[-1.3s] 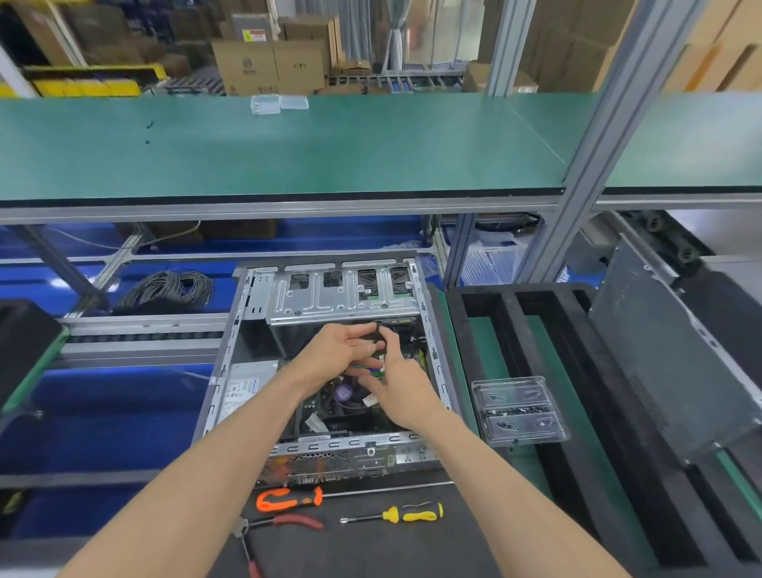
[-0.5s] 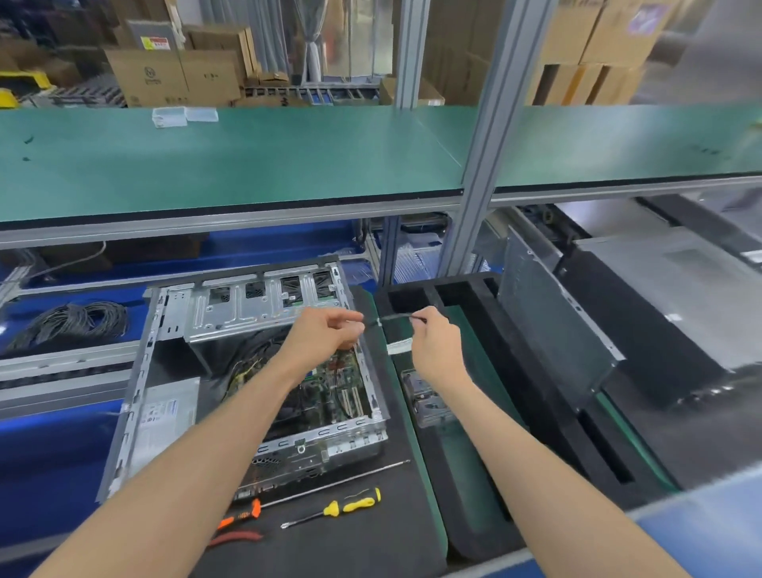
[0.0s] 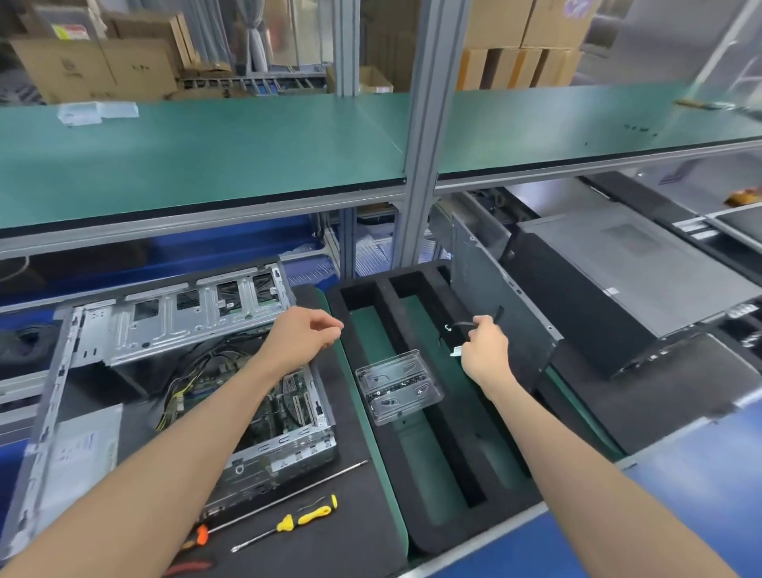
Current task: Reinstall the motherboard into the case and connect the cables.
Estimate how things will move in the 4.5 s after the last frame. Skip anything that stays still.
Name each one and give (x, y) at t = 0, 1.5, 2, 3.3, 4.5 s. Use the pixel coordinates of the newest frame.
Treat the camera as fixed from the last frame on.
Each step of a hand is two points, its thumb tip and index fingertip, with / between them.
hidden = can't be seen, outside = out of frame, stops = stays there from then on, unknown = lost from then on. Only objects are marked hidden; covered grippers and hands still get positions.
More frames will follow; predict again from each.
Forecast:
short black cable with white tag: (455, 333) (454, 378) stops
yellow and black power cable bundle: (190, 375) (187, 374) (206, 357) (229, 355) (199, 366)
left hand: (336, 331)/(345, 329) (198, 378)/(182, 371) (188, 364)/(193, 373) (211, 361)/(214, 353) (177, 380)/(173, 380)
right hand: (474, 349)/(477, 322) (260, 399)/(257, 383) (257, 384)/(253, 352) (251, 371)/(251, 368) (263, 359)/(251, 360)

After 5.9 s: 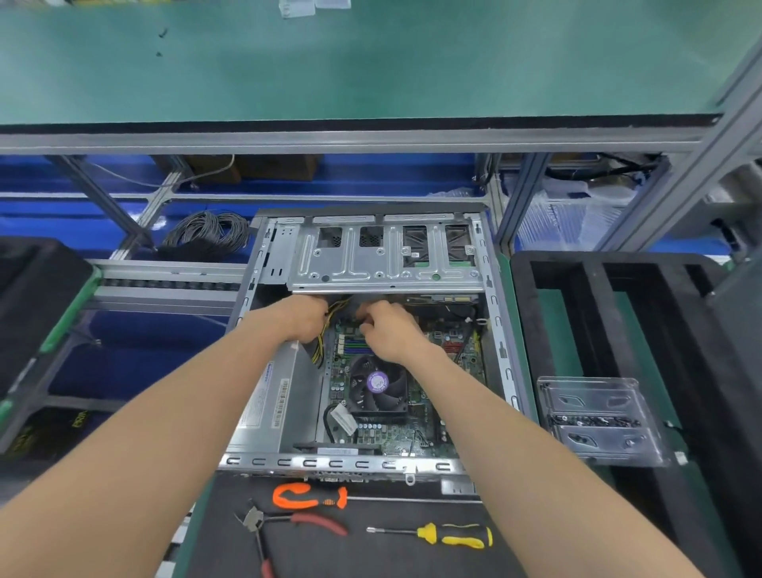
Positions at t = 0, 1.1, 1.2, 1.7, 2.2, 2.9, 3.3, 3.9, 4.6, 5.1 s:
yellow and black power cable bundle: (327, 324) (322, 335) (322, 335) (318, 342) (314, 348) (324, 327) stops
left hand: (318, 312)/(313, 316) (310, 316)/(317, 305) (308, 317)/(316, 307) (324, 315)/(317, 326) (360, 331)/(347, 336) (402, 386)/(422, 373) (410, 368)/(421, 367) stops
right hand: (364, 322)/(359, 315) (335, 319)/(335, 311) (337, 318)/(336, 308) (400, 330)/(397, 322) (424, 348)/(412, 326) (435, 393)/(420, 403) (434, 424)/(418, 428) (428, 420)/(419, 421) (420, 415)/(418, 421) (422, 417)/(424, 426)

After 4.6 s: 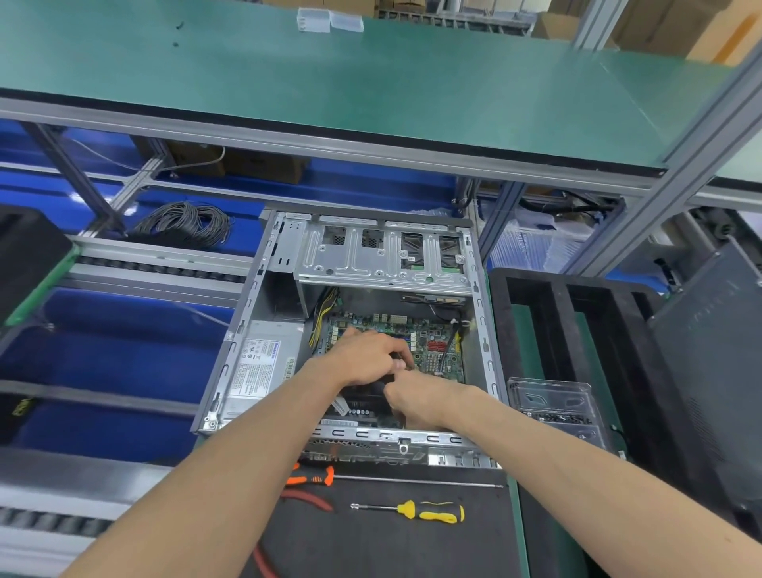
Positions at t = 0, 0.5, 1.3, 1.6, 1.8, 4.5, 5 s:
left hand: (402, 357)/(411, 361) (401, 358)/(411, 361) (411, 326)/(420, 327) (429, 324)/(440, 316) (436, 330)/(437, 321) unknown
right hand: (406, 403)/(404, 408) (409, 404)/(412, 410) (426, 401)/(423, 392) (406, 370)/(414, 360) (408, 367)/(415, 358) (407, 371)/(405, 357) (407, 371)/(404, 357)

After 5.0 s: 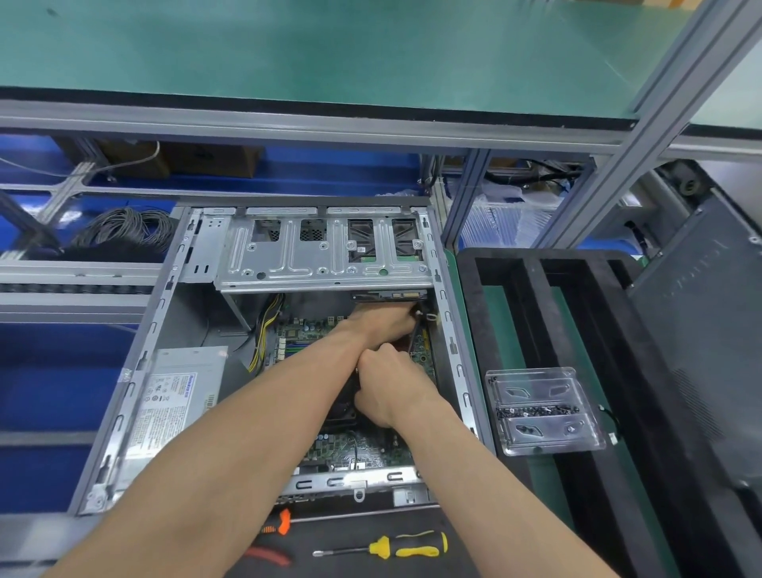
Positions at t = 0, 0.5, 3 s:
right hand: (369, 383)/(366, 366) (372, 374)/(372, 359) (398, 343)/(411, 344)

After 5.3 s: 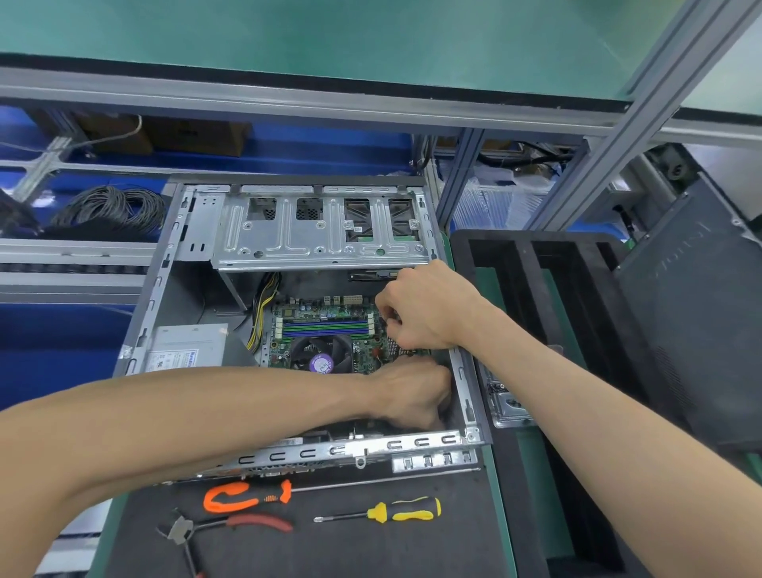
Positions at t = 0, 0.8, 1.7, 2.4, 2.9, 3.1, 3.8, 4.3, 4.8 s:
yellow-handled screwdriver: (382, 512) (382, 512) (382, 512) (382, 512) (356, 520) (320, 531) (385, 325) (372, 325) (364, 328)
right hand: (395, 318)/(400, 319) (391, 313)/(383, 306) (390, 376)/(370, 372) (252, 557)/(270, 538) (364, 538)/(347, 511) (350, 549)/(341, 529) (394, 319)/(384, 324) (365, 320)/(361, 316) (366, 321)/(360, 317)

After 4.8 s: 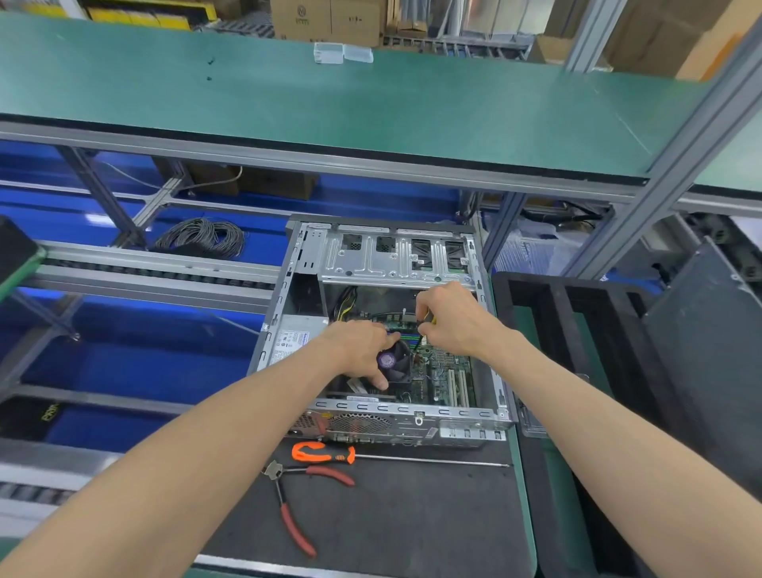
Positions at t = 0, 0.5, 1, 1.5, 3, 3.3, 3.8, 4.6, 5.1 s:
right hand: (427, 322)/(423, 320) (410, 317)/(419, 319) (424, 318)/(431, 322) (407, 312)/(425, 316) (414, 320)/(431, 319) (420, 333)/(416, 328) (412, 325)/(411, 314) (434, 316)/(429, 327) (436, 320)/(420, 328)

